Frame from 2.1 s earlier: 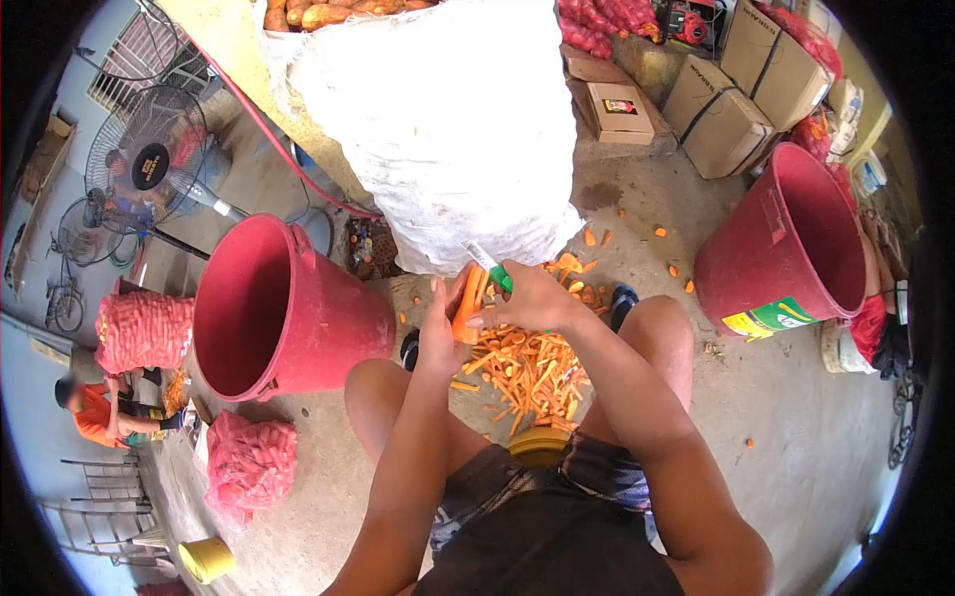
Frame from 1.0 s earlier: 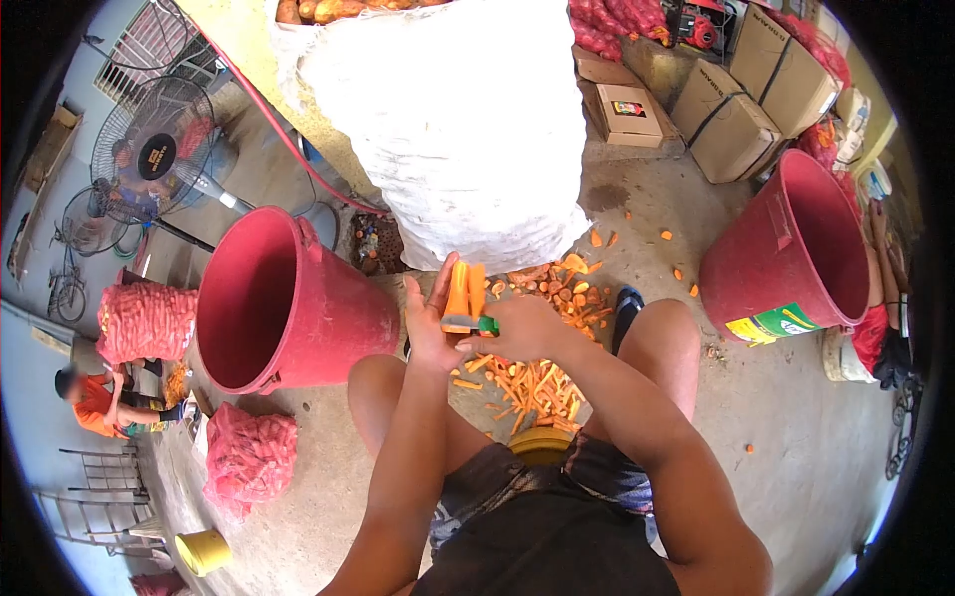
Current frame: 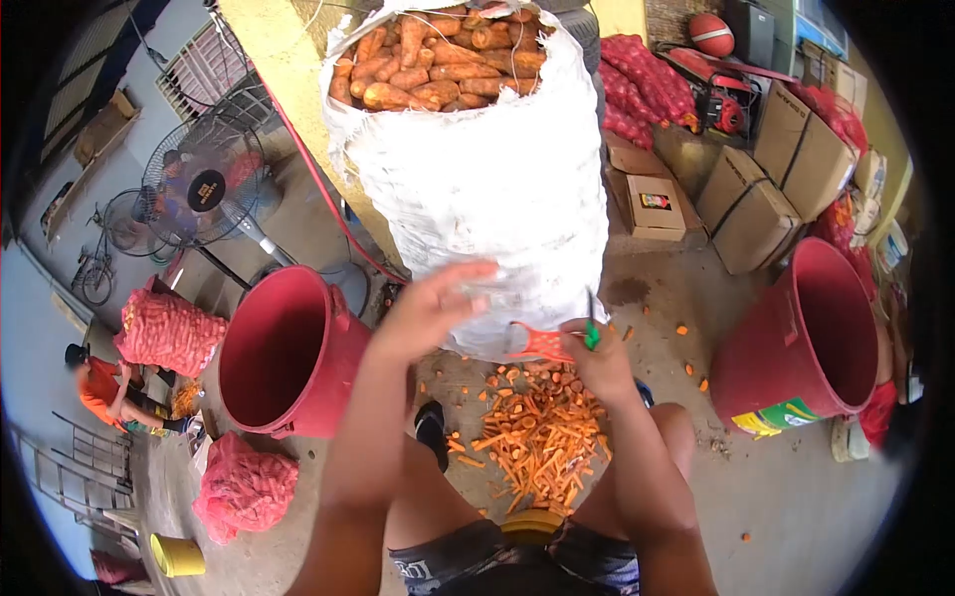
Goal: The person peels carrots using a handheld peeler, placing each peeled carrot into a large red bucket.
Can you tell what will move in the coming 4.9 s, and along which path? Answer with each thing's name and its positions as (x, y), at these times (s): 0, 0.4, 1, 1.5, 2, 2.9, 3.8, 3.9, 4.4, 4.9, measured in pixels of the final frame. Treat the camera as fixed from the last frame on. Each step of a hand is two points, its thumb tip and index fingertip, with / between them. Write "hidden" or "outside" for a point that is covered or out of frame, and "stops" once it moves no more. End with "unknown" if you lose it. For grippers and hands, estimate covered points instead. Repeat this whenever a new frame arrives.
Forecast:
green-handled knife: (591, 328) (583, 313) (570, 320) (555, 341) (530, 371) (542, 359) (529, 364) (525, 361) (522, 368) (552, 338)
orange-red handheld peeler: (540, 344) (551, 325) (546, 335) (538, 362) (521, 389) (515, 385) (508, 384) (512, 383) (510, 388) (536, 358)
long tapered carrot: (433, 94) (433, 94) (445, 92) (445, 266) (479, 373) (480, 386) (483, 397) (487, 398) (487, 397) (473, 396)
left hand: (483, 306)/(490, 270) (384, 79)/(376, 79) (436, 116)/(411, 83) (431, 270)/(461, 261) (477, 377)/(483, 375) (472, 377)/(476, 356) (474, 383)/(489, 369) (477, 383)/(493, 372) (476, 386)/(494, 378) (462, 383)/(480, 382)
right hand: (562, 342)/(562, 334) (578, 324)/(577, 311) (570, 334)/(570, 321) (563, 354)/(559, 344) (538, 381)/(535, 366) (523, 390)/(535, 362) (508, 395)/(523, 364) (507, 397)/(521, 364) (505, 405)/(513, 367) (531, 368)/(550, 342)

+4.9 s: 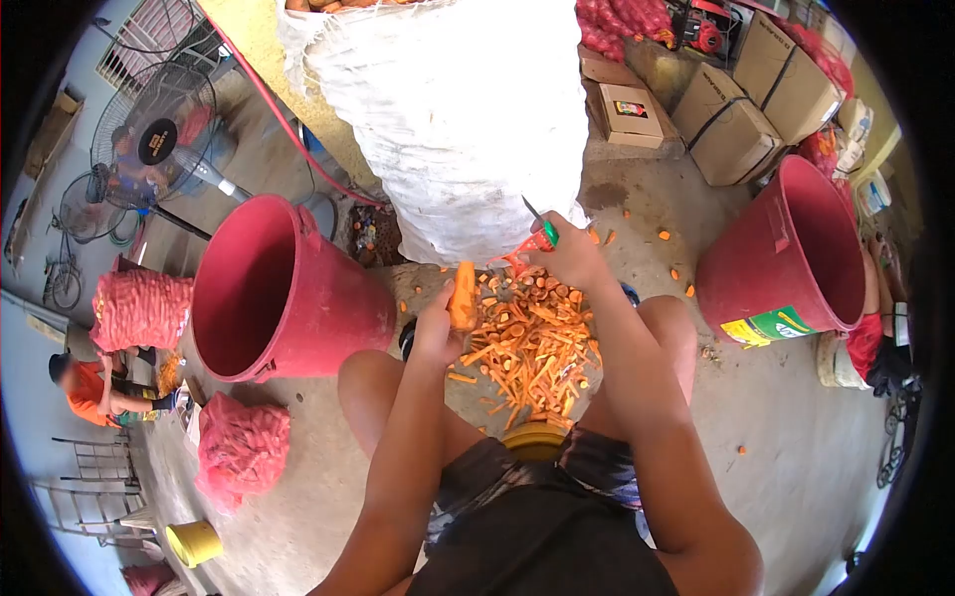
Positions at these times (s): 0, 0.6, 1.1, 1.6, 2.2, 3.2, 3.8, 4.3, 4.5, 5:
green-handled knife: (545, 225) (503, 258) (489, 280) (481, 310) (489, 292) (514, 269) (528, 262) (518, 263) (514, 263) (530, 251)
orange-red handheld peeler: (530, 247) hidden hidden (484, 346) (470, 338) (481, 337) (486, 287) (496, 285) (495, 288) (502, 277)
long tapered carrot: (464, 297) (460, 285) (462, 286) (454, 280) (427, 283) (452, 284) (426, 280) (465, 290) (471, 292) (468, 299)
left hand: (450, 282)/(469, 281) (442, 275)/(458, 253) (426, 265)/(460, 254) (402, 268)/(448, 248) (401, 272)/(424, 264) (439, 266)/(455, 262) (409, 263)/(422, 245) (457, 271)/(466, 255) (463, 273)/(477, 257) (461, 274)/(477, 270)
right hand: (526, 258)/(542, 231) (498, 275)/(508, 275) (469, 336)/(496, 285) (455, 328)/(496, 319) (462, 318)/(500, 313) (504, 250)/(524, 287) (504, 279)/(509, 274) (499, 298)/(503, 271) (498, 297)/(503, 262) (509, 277)/(524, 244)

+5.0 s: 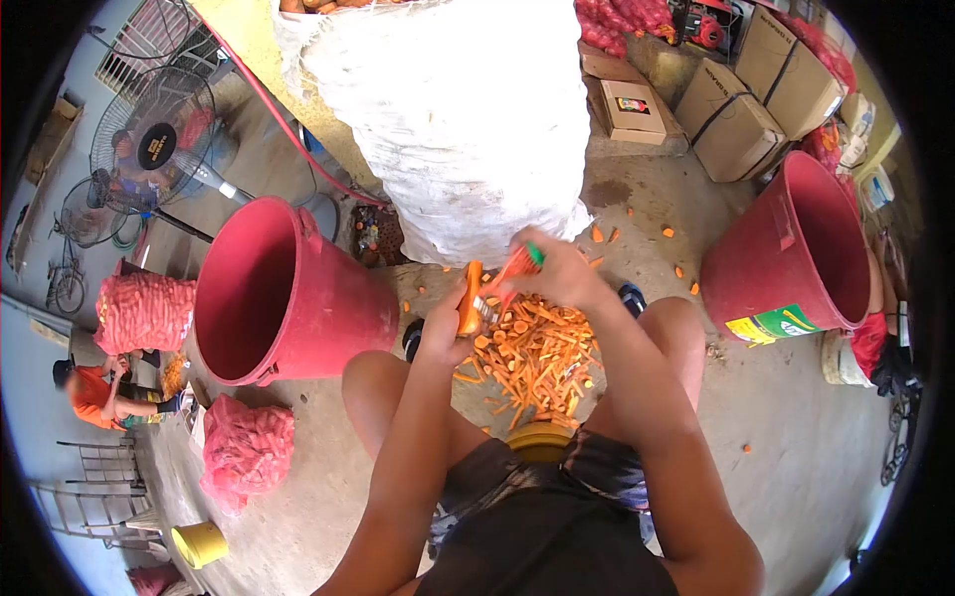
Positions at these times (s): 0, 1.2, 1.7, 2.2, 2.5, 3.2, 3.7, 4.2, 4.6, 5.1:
green-handled knife: (533, 252) (547, 238) (539, 240) (531, 263) (534, 262) (515, 279) (513, 283) (549, 250) (522, 291) (538, 275)
orange-red handheld peeler: (504, 279) (520, 261) (521, 263) (511, 286) (511, 283) (502, 305) (498, 310) (540, 275) (517, 313) (533, 298)
left hand: (463, 275)/(479, 272) (461, 282)/(482, 283) (477, 287)/(498, 290) (470, 284)/(490, 289) (466, 284)/(485, 285) (472, 287)/(494, 290) (470, 288)/(494, 291) (467, 289)/(495, 296) (497, 298)/(502, 306) (492, 316)/(478, 302)
right hand: (512, 278)/(526, 245) (524, 269)/(535, 233) (522, 276)/(530, 238) (516, 293)/(519, 255) (513, 296)/(517, 259) (506, 313)/(508, 277) (504, 312)/(504, 273) (549, 268)/(553, 243) (529, 300)/(525, 283) (547, 311)/(552, 296)

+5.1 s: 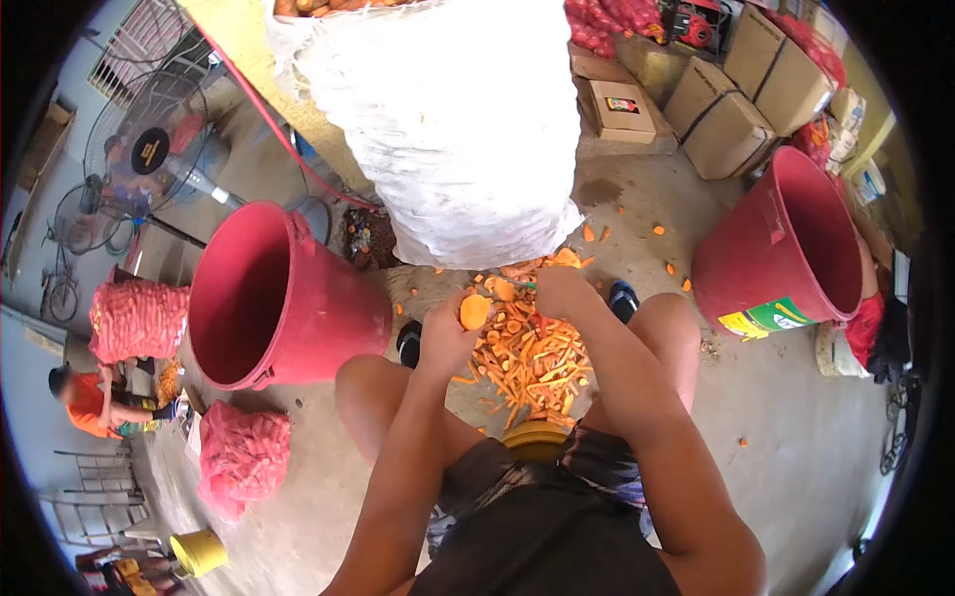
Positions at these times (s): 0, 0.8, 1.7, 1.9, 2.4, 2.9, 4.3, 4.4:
green-handled knife: (531, 273) (559, 244) (572, 221) (569, 228) (508, 267) (513, 313) (536, 248) (536, 249)
orange-red handheld peeler: (526, 295) (552, 267) (563, 243) (552, 253) (494, 293) (525, 350) (512, 284) (513, 282)
long tapered carrot: (475, 311) (248, 268) hidden hidden hidden hidden hidden hidden
short thick carrot: hidden hidden outside outside (462, 261) (454, 298) (477, 299) (479, 301)
left hand: (486, 315)/(471, 301) (266, 273)/(237, 256) outside outside (483, 270)/(468, 252) (471, 314)/(454, 284) (492, 329)/(473, 275) (493, 332)/(476, 280)
right hand: (540, 309)/(544, 294) (579, 256)/(571, 245) (586, 232)/(576, 221) (575, 239)/(567, 229) (510, 277)/(506, 260) (529, 325)/(530, 323) (511, 291)/(517, 263) (509, 289)/(514, 262)

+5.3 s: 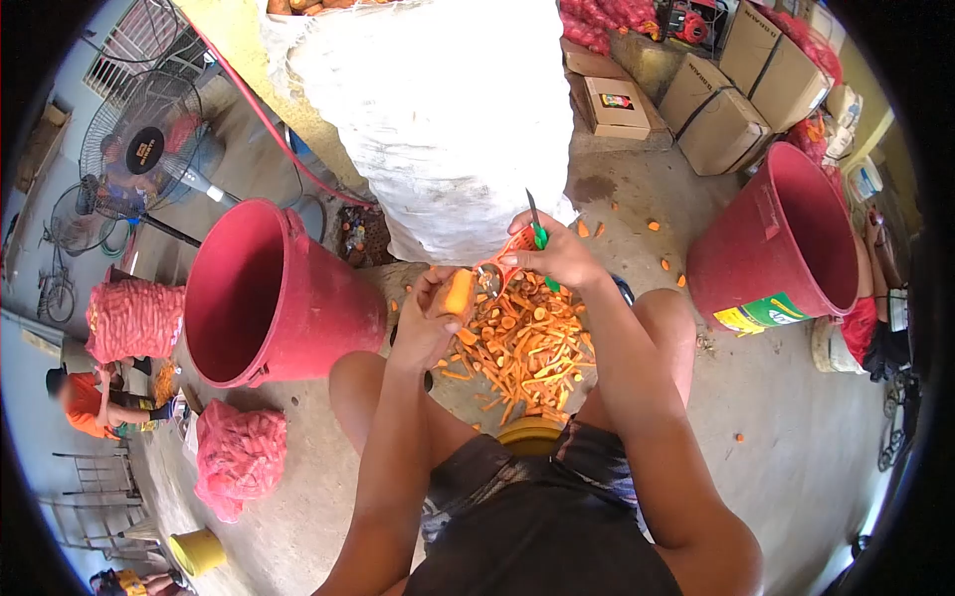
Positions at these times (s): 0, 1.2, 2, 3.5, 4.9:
short thick carrot: (458, 292) (480, 314) (466, 293) (467, 305) (472, 297)
left hand: (462, 321)/(452, 268) (490, 350)/(480, 288) (482, 316)/(457, 271) (463, 337)/(467, 278) (477, 320)/(470, 272)
right hand: (504, 262)/(509, 238) (521, 255)/(529, 230) (509, 272)/(515, 245) (512, 249)/(513, 226) (495, 264)/(494, 238)

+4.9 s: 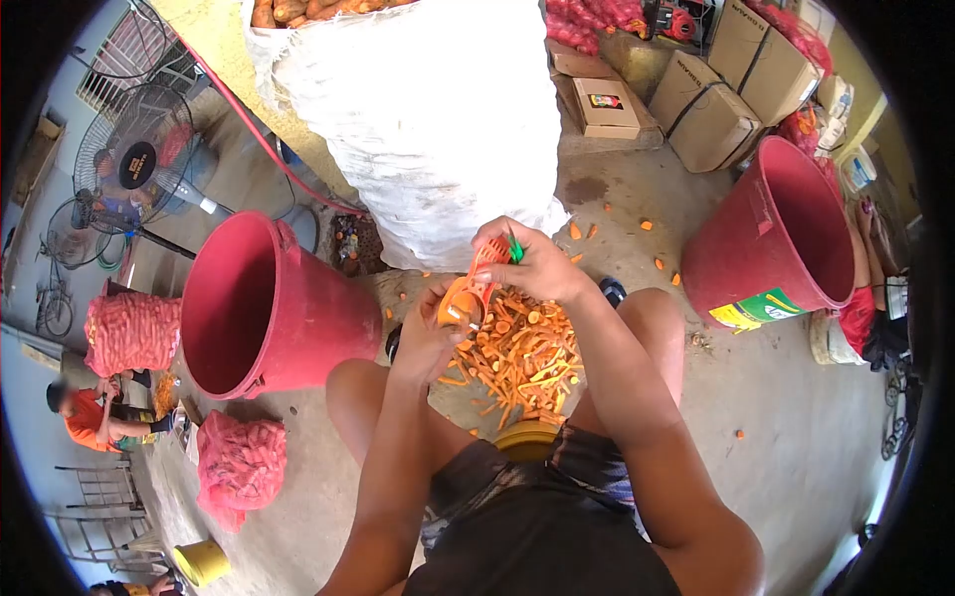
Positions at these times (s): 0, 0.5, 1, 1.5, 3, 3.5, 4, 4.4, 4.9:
green-handled knife: (515, 246) (528, 243) (531, 240) (543, 230) (536, 260) (542, 250) (535, 245) (526, 241) (481, 256)
orange-red handheld peeler: (482, 273) (492, 263) (499, 253) (504, 246) (543, 284) (545, 278) (539, 271) (527, 270) (474, 281)
short thick carrot: (458, 305) (455, 306) (454, 298) (451, 289) (207, 288) hidden hidden hidden hidden
unpeeled carrot: hidden hidden hidden hidden hidden (332, 11) (320, 14) (310, 17) (455, 258)
left hand: (464, 329)/(457, 281) (457, 331)/(458, 278) (455, 324)/(458, 276) (424, 312)/(456, 267) (225, 126)/(250, 102) (398, 35)/(415, 19) (322, 26)/(343, 18) (303, 44)/(297, 18) (470, 262)/(448, 268)
right hand: (481, 271)/(479, 246) (492, 263)/(494, 237) (498, 261)/(501, 230) (505, 244)/(515, 217) (557, 270)/(546, 258) (558, 254)/(545, 247) (554, 249)/(538, 239) (536, 247)/(524, 238) (485, 267)/(481, 249)

